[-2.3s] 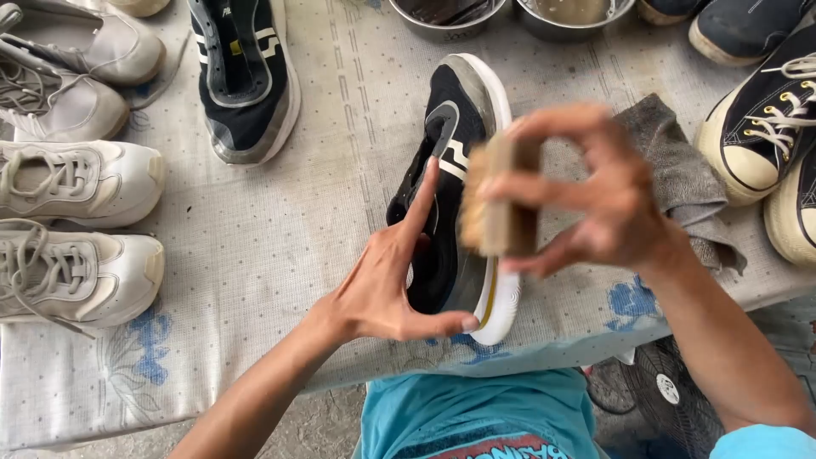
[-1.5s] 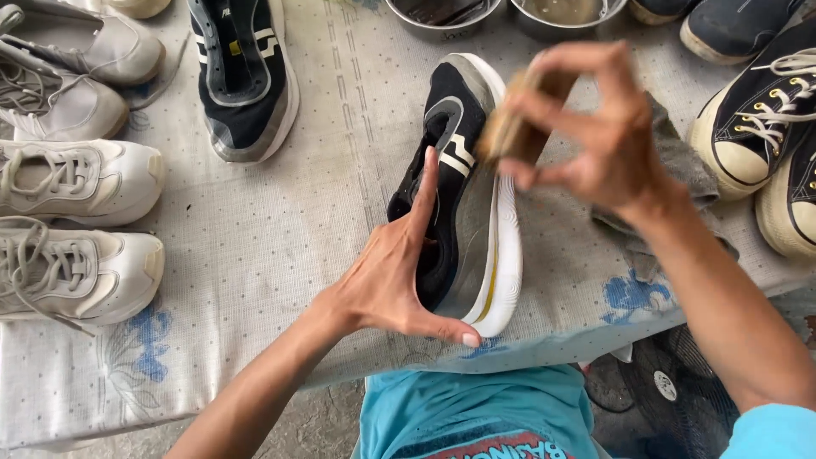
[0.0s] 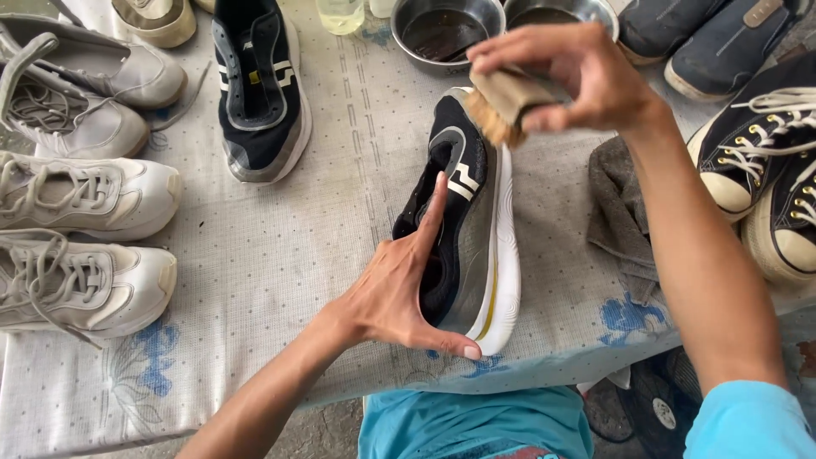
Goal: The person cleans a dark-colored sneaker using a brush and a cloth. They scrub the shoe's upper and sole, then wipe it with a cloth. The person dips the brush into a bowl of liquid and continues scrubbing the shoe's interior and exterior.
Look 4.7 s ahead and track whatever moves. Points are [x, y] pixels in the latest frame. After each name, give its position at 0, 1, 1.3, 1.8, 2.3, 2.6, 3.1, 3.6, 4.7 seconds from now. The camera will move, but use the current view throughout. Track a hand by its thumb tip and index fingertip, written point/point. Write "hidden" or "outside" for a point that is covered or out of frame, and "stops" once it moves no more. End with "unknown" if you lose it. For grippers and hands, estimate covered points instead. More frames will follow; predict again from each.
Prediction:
black and grey sneaker with white sole: [462, 223] [467, 248] [470, 248] [482, 252] [483, 253] [481, 254] [480, 251] [479, 240] [474, 235]
wooden scrub brush: [507, 102] [539, 118] [536, 98] [532, 115] [543, 97] [554, 121] [580, 166] [491, 303] [496, 296]
left hand: [478, 346]/[437, 174] [422, 375]/[462, 198] [417, 372]/[463, 200] [419, 372]/[477, 207] [430, 369]/[477, 204] [419, 369]/[474, 208] [422, 370]/[475, 207] [423, 371]/[471, 203] [395, 273]/[468, 204]
right hand: [525, 126]/[483, 69] [556, 130]/[521, 86] [551, 105]/[519, 70] [541, 113]/[511, 90] [544, 102]/[529, 66] [528, 149]/[551, 86] [555, 215]/[590, 137] [474, 371]/[485, 296] [473, 349]/[500, 275]

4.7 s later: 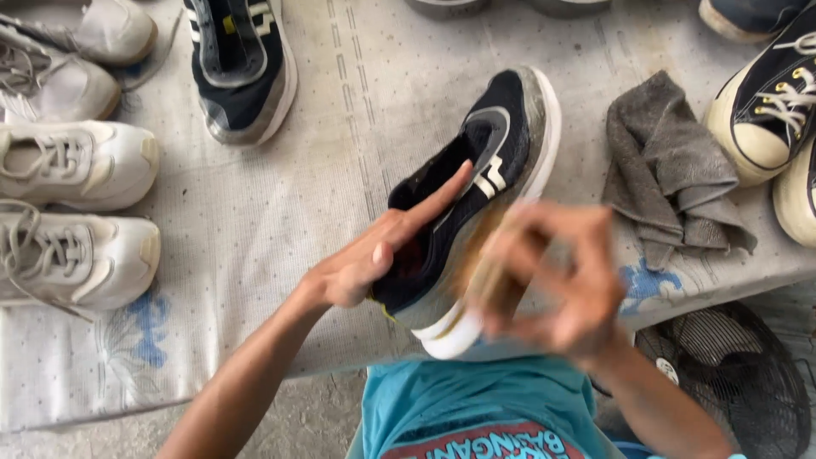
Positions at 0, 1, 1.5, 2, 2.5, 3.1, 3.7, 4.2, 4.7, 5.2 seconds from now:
black and grey sneaker with white sole: [472, 204] [475, 195] [468, 203] [468, 197] [472, 192] [472, 209] [471, 209] [468, 213] [465, 218] [470, 222]
wooden scrub brush: [497, 270] [460, 332] [535, 276] [497, 342] [488, 325] [567, 207] [565, 144] [578, 156] [549, 121] [518, 55]
left hand: [377, 252]/[467, 168] [411, 251]/[472, 169] [414, 241]/[465, 170] [417, 244]/[470, 172] [417, 243]/[471, 168] [415, 243]/[470, 172] [417, 250]/[475, 170] [415, 244]/[469, 171] [420, 249]/[475, 171] [421, 253]/[473, 176]
right hand: [471, 328]/[503, 247] [413, 371]/[442, 331] [477, 303]/[528, 263] [435, 376]/[487, 350] [445, 387]/[468, 328] [544, 270]/[571, 203] [528, 187]/[562, 135] [557, 198]/[581, 142] [531, 162]/[543, 102] [514, 78]/[511, 14]

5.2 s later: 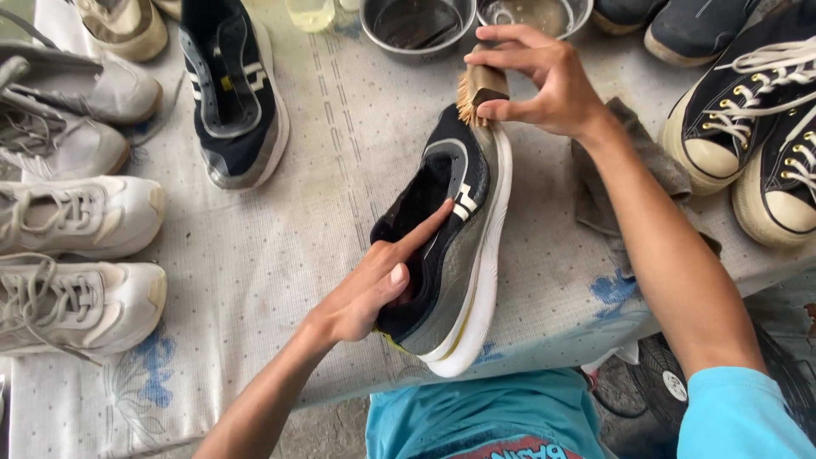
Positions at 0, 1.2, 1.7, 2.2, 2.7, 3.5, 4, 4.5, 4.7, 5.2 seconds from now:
black and grey sneaker with white sole: [446, 240] [446, 243] [448, 243] [450, 244] [456, 243] [449, 240] [455, 237] [469, 234] stops
wooden scrub brush: [482, 93] [495, 113] [487, 91] [491, 82] [510, 77] [521, 135] [531, 190] [536, 215] [500, 313] [524, 215]
left hand: [400, 268]/[449, 200] [402, 270]/[450, 200] [404, 269]/[451, 202] [403, 269]/[451, 199] [409, 294]/[444, 189] [442, 301]/[442, 212] [434, 280]/[452, 205] [468, 276]/[466, 207] [471, 279]/[468, 207] [456, 279]/[460, 207]
right hand: [480, 113]/[472, 60] [504, 136]/[476, 85] [473, 126]/[474, 61] [479, 120]/[480, 51] [496, 114]/[498, 58] [497, 179]/[518, 115] [509, 223]/[538, 168] [512, 249]/[540, 200] [483, 379]/[489, 314] [500, 250]/[522, 193]

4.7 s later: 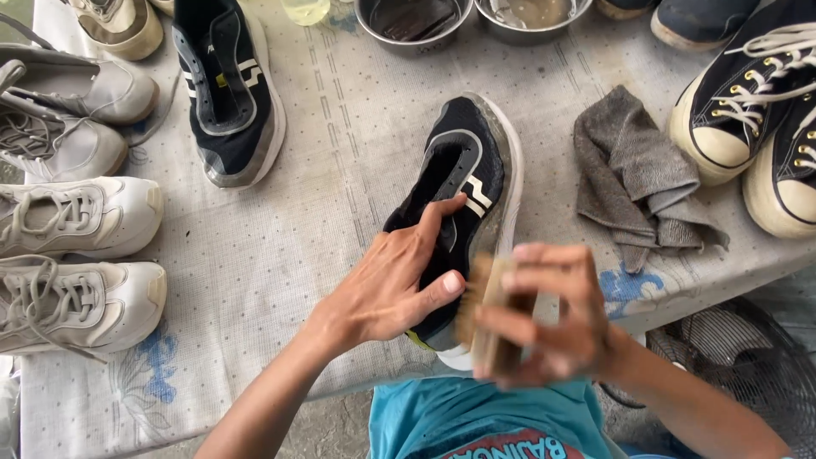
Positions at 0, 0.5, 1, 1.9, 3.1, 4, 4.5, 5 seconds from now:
black and grey sneaker with white sole: [462, 227] [458, 229] [453, 224] [452, 225] [471, 217] [474, 214] [490, 221] [497, 227]
wooden scrub brush: [495, 312] [521, 212] [501, 266] [491, 314] [550, 347] [531, 355] [545, 351] [581, 337]
left hand: [461, 281]/[464, 204] [446, 281]/[455, 204] [444, 288]/[454, 189] [444, 279]/[447, 180] [546, 260]/[483, 179] [579, 262]/[485, 174] [487, 386]/[538, 207] [493, 309]/[560, 279]
right hand: [477, 379]/[483, 314] [496, 248]/[519, 190] [478, 335]/[487, 251] [483, 394]/[487, 294] [490, 375]/[536, 357] [474, 390]/[508, 366] [499, 399]/[529, 363] [535, 380]/[582, 343]

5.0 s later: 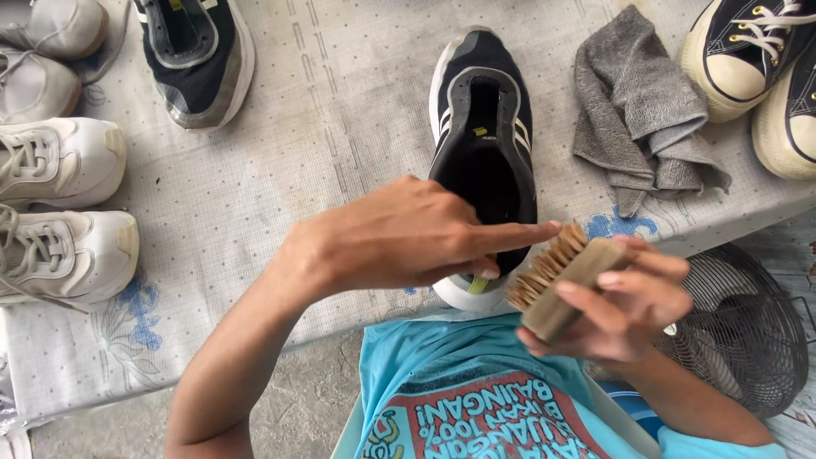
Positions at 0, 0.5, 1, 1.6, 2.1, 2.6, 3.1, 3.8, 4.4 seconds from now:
black and grey sneaker with white sole: [482, 166] [443, 86] [437, 95] [436, 82] [446, 82] [450, 89] [442, 90] [443, 79] [442, 81]
wooden scrub brush: [566, 280] [660, 290] [532, 214] [501, 204] [526, 198] [578, 153] [576, 140] [520, 198] [581, 146]
left hand: [477, 254]/[548, 221] [415, 6]/outside [468, 155]/[473, 74] [469, 143]/[464, 68] [480, 139]/[484, 72] [480, 141]/[481, 72] [480, 146]/[473, 74] [483, 148]/[483, 79] [483, 145]/[478, 72]
right hand: [518, 324]/[567, 287] [630, 368]/[690, 287] [476, 263]/[574, 212] [451, 250]/[502, 187] [465, 252]/[516, 181] [518, 195]/[599, 129] [523, 189]/[603, 111] [473, 235]/[533, 171] [526, 198]/[607, 117]

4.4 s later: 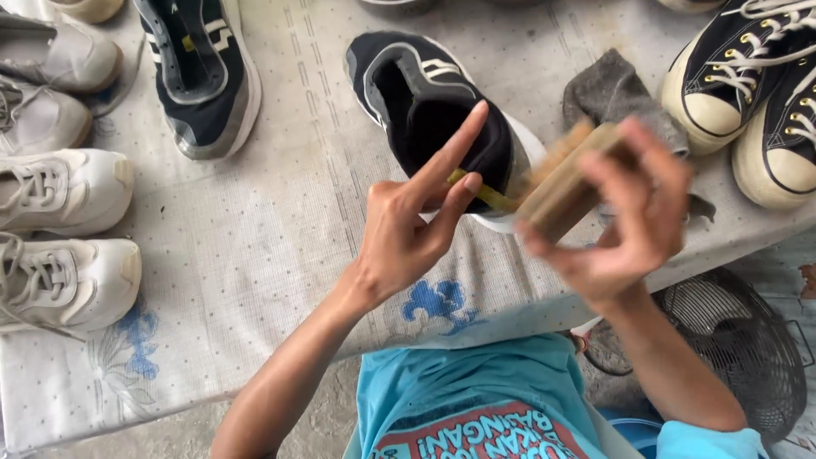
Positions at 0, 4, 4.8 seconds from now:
black and grey sneaker with white sole: [437, 124] [350, 210] [352, 208]
left hand: [476, 181]/[470, 116] [294, 254]/[313, 212] [286, 250]/[307, 205]

